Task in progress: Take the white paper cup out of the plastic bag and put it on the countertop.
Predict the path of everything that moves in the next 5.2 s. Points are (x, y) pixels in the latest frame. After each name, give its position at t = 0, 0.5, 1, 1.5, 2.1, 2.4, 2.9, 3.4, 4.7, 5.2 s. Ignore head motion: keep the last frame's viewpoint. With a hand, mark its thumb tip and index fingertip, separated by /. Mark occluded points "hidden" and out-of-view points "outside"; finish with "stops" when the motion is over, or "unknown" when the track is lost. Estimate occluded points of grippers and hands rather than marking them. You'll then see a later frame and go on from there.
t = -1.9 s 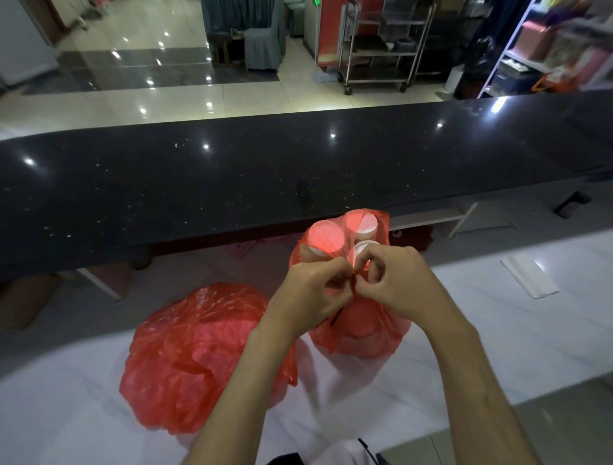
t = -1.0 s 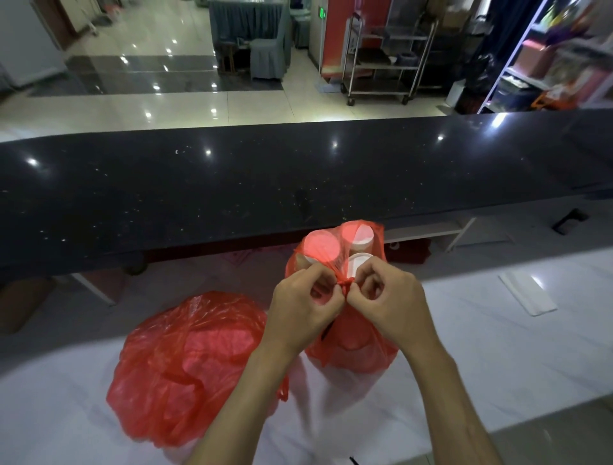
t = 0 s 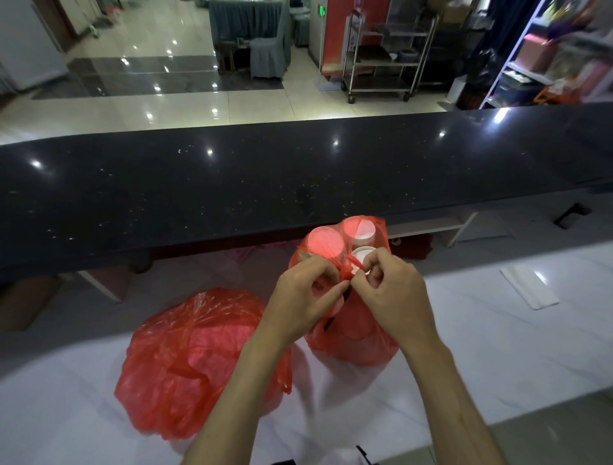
red plastic bag: (348, 305) (347, 304) (349, 303) (363, 310) (357, 298) (357, 300) (359, 304) (366, 300) (372, 293) (372, 293)
stack of white paper cups: (362, 263) (362, 263) (362, 263) (362, 263) (362, 263) (411, 291) (418, 287) (419, 278) (458, 265) outside
left hand: (344, 282)/(335, 284) (332, 273)/(351, 254) (320, 261)/(317, 263) (323, 267)/(332, 258) (380, 328)/(409, 310) (381, 338)/(405, 328) (385, 320)/(382, 323) (398, 315)/(398, 311) (464, 339)/(376, 313) outside
right hand: (358, 276)/(370, 279) (350, 290)/(350, 278) (387, 275)/(387, 280) (434, 281)/(440, 292) (445, 260)/(442, 253) (398, 267)/(399, 250) (394, 306)/(420, 268) (397, 299)/(413, 270) (531, 260)/(480, 226) outside/(387, 354)

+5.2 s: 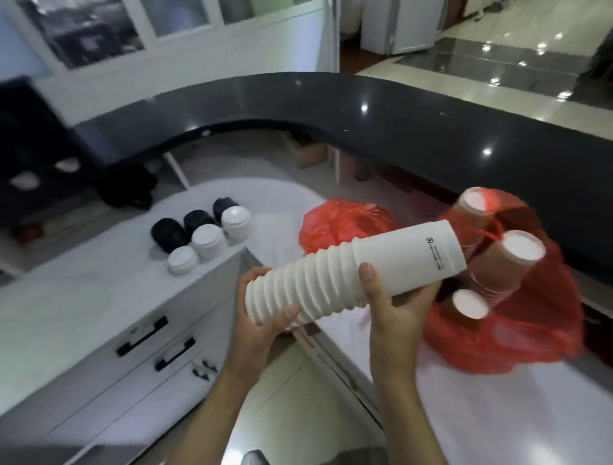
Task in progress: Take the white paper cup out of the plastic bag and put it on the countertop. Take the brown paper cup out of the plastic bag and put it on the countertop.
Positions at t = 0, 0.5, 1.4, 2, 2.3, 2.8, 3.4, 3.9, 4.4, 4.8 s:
red plastic bag: (508, 297) (508, 297) (508, 297) (508, 297) (508, 297) (508, 297) (508, 297) (508, 297) (481, 296) (479, 300)
stack of white paper cups: (352, 273) (123, 285) (73, 261) (66, 258) stops
left hand: (298, 309)/(271, 274) (35, 322)/(14, 307) (44, 287)/(53, 286) (58, 304)/(70, 293) (64, 295)/(81, 285) (176, 316)/(186, 312) (319, 349)/(334, 335) (415, 282)/(432, 269) (462, 257)/(480, 228) (464, 265)/(476, 243)
right hand: (357, 263)/(428, 239) (116, 257)/(140, 243) (2, 246)/(16, 212) (6, 252)/(16, 213) (71, 274)/(85, 253) (218, 345)/(229, 335) (363, 376)/(371, 363) (474, 279)/(489, 256) (488, 254)/(520, 228) (493, 262)/(530, 247)

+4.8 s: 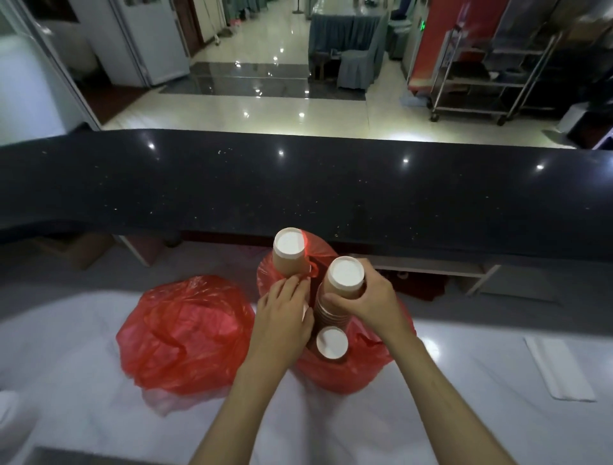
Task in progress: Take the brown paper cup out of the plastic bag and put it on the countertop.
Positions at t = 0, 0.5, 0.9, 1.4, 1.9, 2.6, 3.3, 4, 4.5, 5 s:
stack of brown paper cups: (337, 292) (359, 290) (400, 271) (348, 359) outside hidden outside outside outside outside
left hand: (307, 310)/(305, 281) (311, 316)/(312, 289) (351, 302)/(316, 274) (322, 423)/(260, 384) outside unknown
right hand: (326, 298)/(343, 265) (353, 293)/(379, 253) (450, 264)/(454, 235) (408, 337)/(392, 305) outside unknown

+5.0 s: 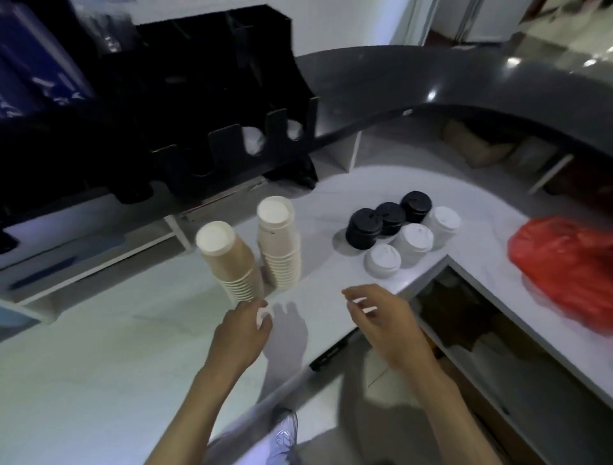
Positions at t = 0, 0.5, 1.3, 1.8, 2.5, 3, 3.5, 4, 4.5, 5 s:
left hand: (268, 315)/(265, 301) (509, 357)/(488, 349) outside outside outside outside outside outside outside outside
right hand: (350, 303)/(342, 293) outside/(608, 398) outside outside outside outside outside outside outside outside

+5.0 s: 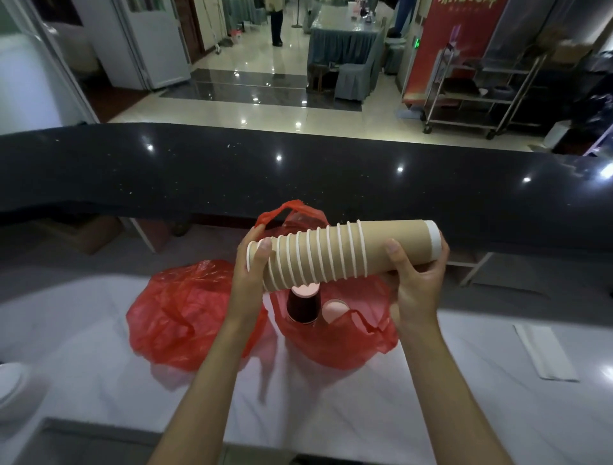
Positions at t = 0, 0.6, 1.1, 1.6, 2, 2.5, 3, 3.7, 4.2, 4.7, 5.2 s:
stack of brown paper cups: (343, 253) (274, 295) outside outside outside outside outside outside outside outside outside
left hand: (269, 240)/(265, 224) (206, 325)/(199, 315) outside unknown
right hand: (388, 238)/(424, 224) (336, 267)/(355, 237) outside/(165, 395) unknown

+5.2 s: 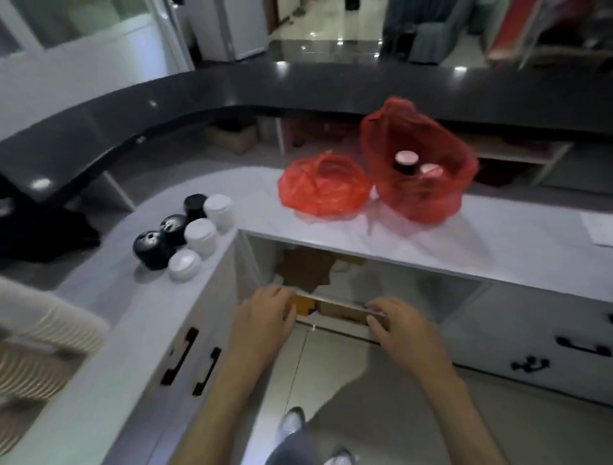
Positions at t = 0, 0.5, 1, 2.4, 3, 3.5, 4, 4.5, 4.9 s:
red plastic bag: (420, 168) (420, 168) (420, 168) (438, 167) (430, 167) (424, 168) (424, 168) hidden hidden
short stack of ribbed brown paper cups: (429, 177) (429, 177) (429, 177) (455, 156) (478, 136) (453, 133) (357, 195) (180, 372) outside
left hand: (292, 305)/(291, 305) (373, 237)/(374, 232) (408, 187)/(411, 166) (439, 188)/(438, 169) (438, 184)/(436, 173) (447, 151)/(409, 140) (366, 215)/(325, 218) (162, 411)/(122, 422) outside
right hand: (368, 317)/(366, 310) (430, 248)/(428, 243) (438, 153)/(432, 149) (458, 161)/(455, 147) (482, 122)/(490, 112) (472, 104)/(468, 100) (371, 170)/(351, 150) (182, 343)/(157, 303) outside

